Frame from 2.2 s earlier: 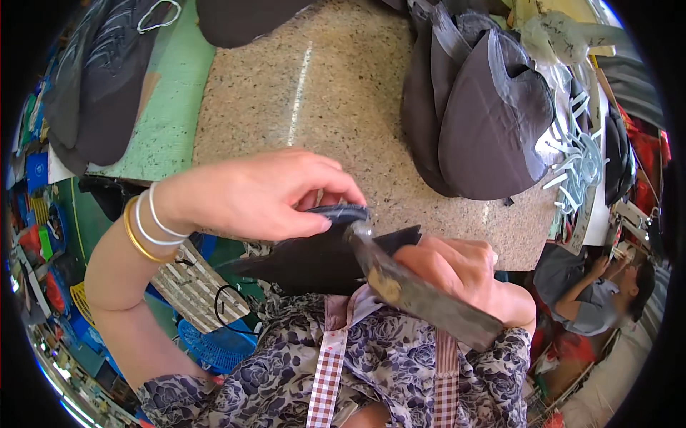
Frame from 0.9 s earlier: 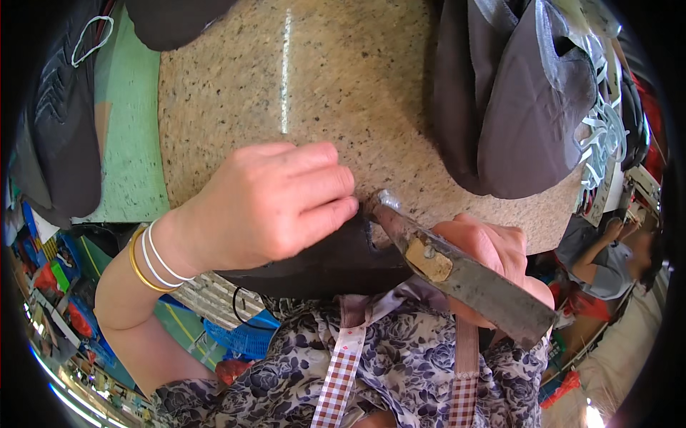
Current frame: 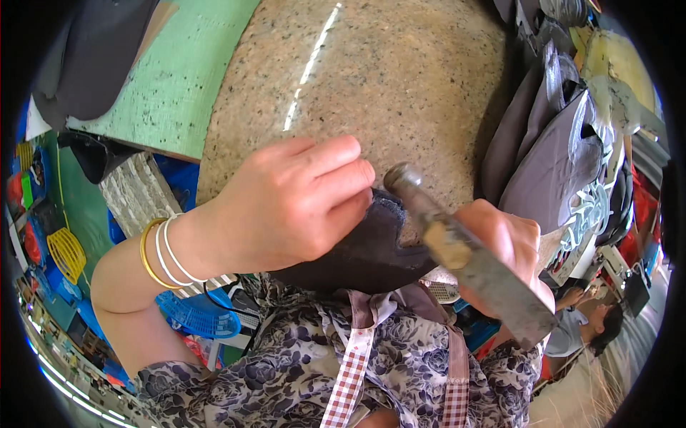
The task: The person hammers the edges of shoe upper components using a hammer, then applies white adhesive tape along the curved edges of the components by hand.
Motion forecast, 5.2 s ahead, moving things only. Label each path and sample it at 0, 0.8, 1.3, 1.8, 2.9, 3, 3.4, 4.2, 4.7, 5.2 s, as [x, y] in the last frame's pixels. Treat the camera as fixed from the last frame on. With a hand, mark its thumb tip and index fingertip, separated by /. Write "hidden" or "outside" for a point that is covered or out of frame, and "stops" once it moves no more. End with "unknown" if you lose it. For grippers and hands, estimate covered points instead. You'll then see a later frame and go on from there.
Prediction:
metal hammer with wooden handle: [467, 259] [445, 245] [445, 234] [469, 227] [607, 201] [589, 138] outside [469, 279] [433, 281] [445, 261]
dark gray shoe upper: [354, 255] [364, 253] [361, 254] [372, 249] [556, 146] stops
dark gray shoe upper: outside outside outside outside outside outside hidden [345, 264] [341, 250] [333, 246]
left hand: [352, 199]/[360, 190] [320, 216]/[329, 194] [321, 227]/[313, 197] [326, 235]/[328, 211] outside outside unknown
right hand: [434, 248]/[441, 235] [415, 244]/[422, 222] [412, 232]/[415, 210] [409, 218]/[413, 198] [577, 185]/[594, 168] [548, 119]/[559, 97] outside [454, 277]/[459, 259] [420, 275]/[428, 249] [422, 257]/[433, 233]

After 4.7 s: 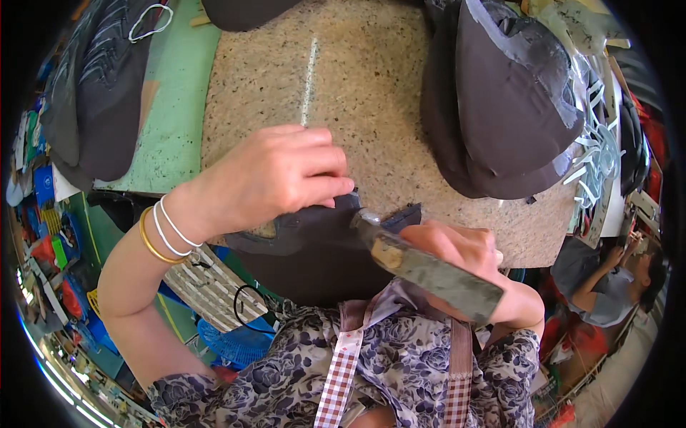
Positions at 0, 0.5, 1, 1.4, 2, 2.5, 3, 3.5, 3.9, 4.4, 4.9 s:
metal hammer with wooden handle: [420, 270] [426, 246] [424, 234] [404, 233] [386, 223] [373, 222] [369, 207] [362, 203] [385, 174] [629, 136] outside
dark gray shoe upper: [316, 255] [312, 253] [307, 252] [306, 255] [303, 253] [308, 263] [309, 255] [330, 258] [338, 250] [485, 112] [485, 112]
dark gray shoe upper: [247, 11] [247, 11] [247, 11] [247, 11] [247, 11] [247, 11] [247, 11] [247, 11] [247, 11] [247, 11] outside
left hand: [323, 203]/[339, 184] [315, 209]/[332, 192] [315, 204]/[320, 188] [301, 204]/[304, 189] [292, 212]/[292, 198] [286, 220]/[279, 201] [288, 231]/[278, 208] [314, 247]/[300, 222] [325, 247]/[315, 224] outside outside
right hand: [408, 266]/[404, 238] [404, 248]/[406, 222] [395, 234]/[402, 211] [393, 222]/[389, 203] [367, 224]/[362, 202] [358, 225]/[347, 200] [351, 220]/[341, 198] [346, 211]/[332, 199] [376, 194]/[359, 186] [597, 136]/[608, 114] outside

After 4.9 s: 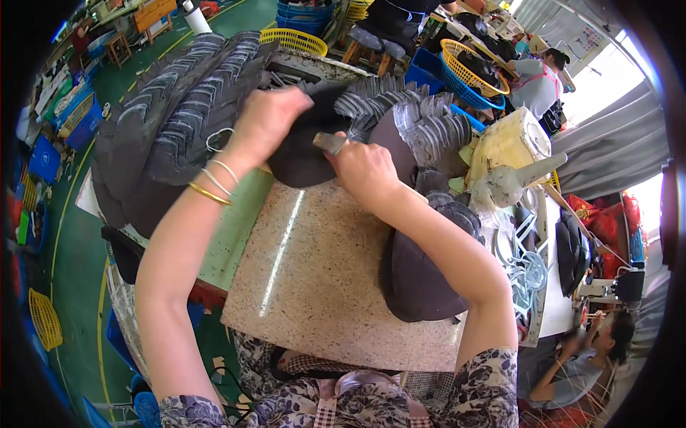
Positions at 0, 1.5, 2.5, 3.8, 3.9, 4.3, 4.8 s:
metal hammer with wooden handle: [330, 142] [358, 385] [350, 389] [350, 381] [353, 382] [364, 370] [375, 371]
dark gray shoe upper: [305, 144] [315, 345] [308, 344] [312, 340] [308, 341] [302, 345] [303, 354]
left hand: [305, 101]/[297, 102] [309, 331]/[321, 318] [307, 323]/[310, 311] [322, 307]/[342, 276] [313, 313]/[344, 275] [302, 311]/[317, 287] [318, 316]/[327, 304]
right hand: [332, 156]/[340, 149] [363, 374]/[374, 370] [357, 379]/[365, 371] [355, 371]/[364, 367] [356, 366]/[364, 361] [358, 360]/[367, 352] [363, 360]/[367, 349]

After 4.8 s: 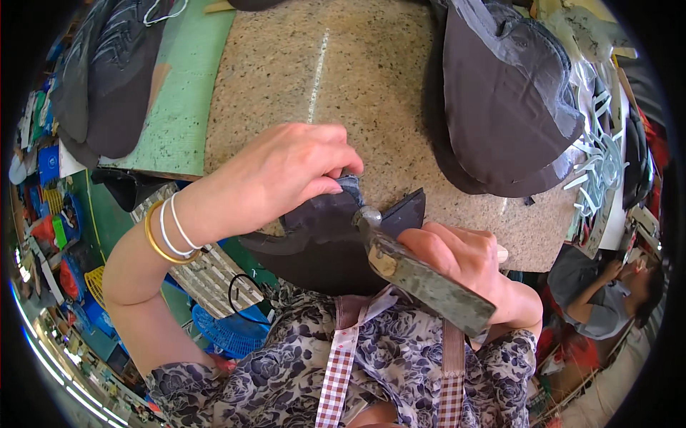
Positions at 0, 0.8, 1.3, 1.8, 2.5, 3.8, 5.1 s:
metal hammer with wooden handle: [418, 278] [434, 240] [422, 236] [428, 212] [439, 210] [402, 195] hidden
dark gray shoe upper: [322, 246] [324, 244] [335, 250] [342, 244] [329, 241] [339, 242] [484, 164]
left hand: [336, 190]/[349, 169] [326, 194]/[341, 179] [330, 192]/[330, 181] [314, 209]/[318, 192] [320, 183]/[313, 173] [307, 210]/[298, 181] [497, 159]/[533, 136]
right hand: [402, 258]/[409, 242] [403, 244]/[408, 218] [395, 229]/[404, 215] [396, 213]/[397, 195] [417, 212]/[415, 191] [375, 211]/[376, 186] [656, 260]/[650, 227]

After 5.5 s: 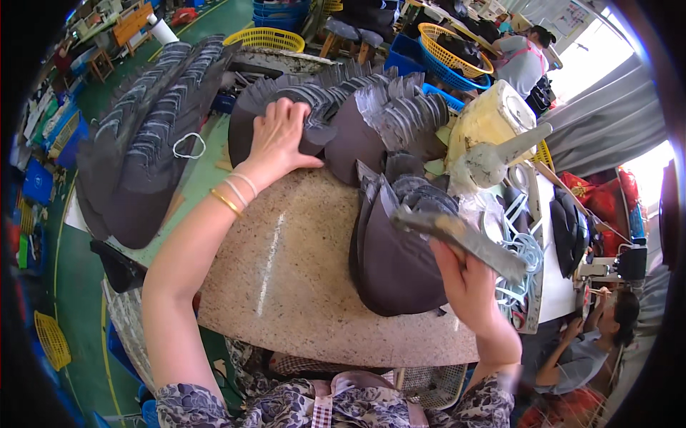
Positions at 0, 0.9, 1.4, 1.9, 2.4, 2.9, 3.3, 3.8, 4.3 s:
metal hammer with wooden handle: [459, 238] [300, 99] [392, 311] [339, 364] [359, 350] [350, 347] [351, 336] [335, 342] [329, 335]
dark gray shoe upper: [263, 126] [82, 160] [287, 349] [276, 354] [280, 351] [280, 351] [278, 346] [279, 354] [273, 351]
left hand: [312, 151]/[307, 114] [60, 150]/[63, 126] [295, 308]/[315, 284] [289, 321]/[299, 307] [283, 320]/[294, 312] [284, 320]/[290, 311] [275, 318]/[279, 307] [268, 324]/[272, 314] [262, 320]/[259, 311]
right hand: [425, 243]/[428, 230] [294, 130]/[304, 129] [367, 332]/[359, 315] [329, 358]/[333, 346] [346, 357]/[343, 336] [342, 347]/[339, 333] [331, 335]/[333, 325] [326, 335]/[320, 323] [309, 334]/[311, 323]

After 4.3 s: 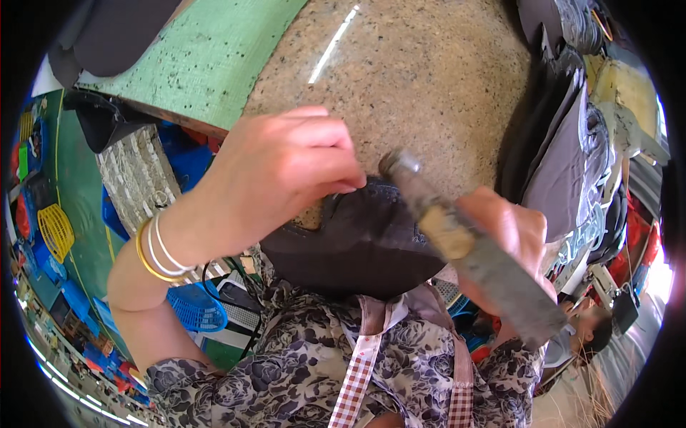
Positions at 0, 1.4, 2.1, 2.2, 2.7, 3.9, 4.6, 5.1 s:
metal hammer with wooden handle: [469, 250] [476, 221] [448, 244] [473, 252] [529, 232] [566, 202] stops
dark gray shoe upper: [352, 246] [359, 248] [370, 261] [372, 243] [410, 227] [371, 73] stops
white adhesive tape strip: hidden hidden hidden hidden hidden hidden [421, 273] [385, 306]
left hand: [341, 185]/[346, 171] [343, 206]/[347, 181] [348, 244]/[360, 211] [340, 230]/[351, 198] [402, 189]/[458, 162] [392, 19]/[436, 17] [394, 313]/[364, 296] [353, 342]/[348, 319]
right hand: [432, 236]/[450, 222] [439, 220]/[441, 205] [428, 244]/[430, 225] [458, 260]/[469, 235] [529, 232]/[541, 226] [410, 245]/[419, 236] [448, 290]/[482, 275] [416, 334]/[380, 320]

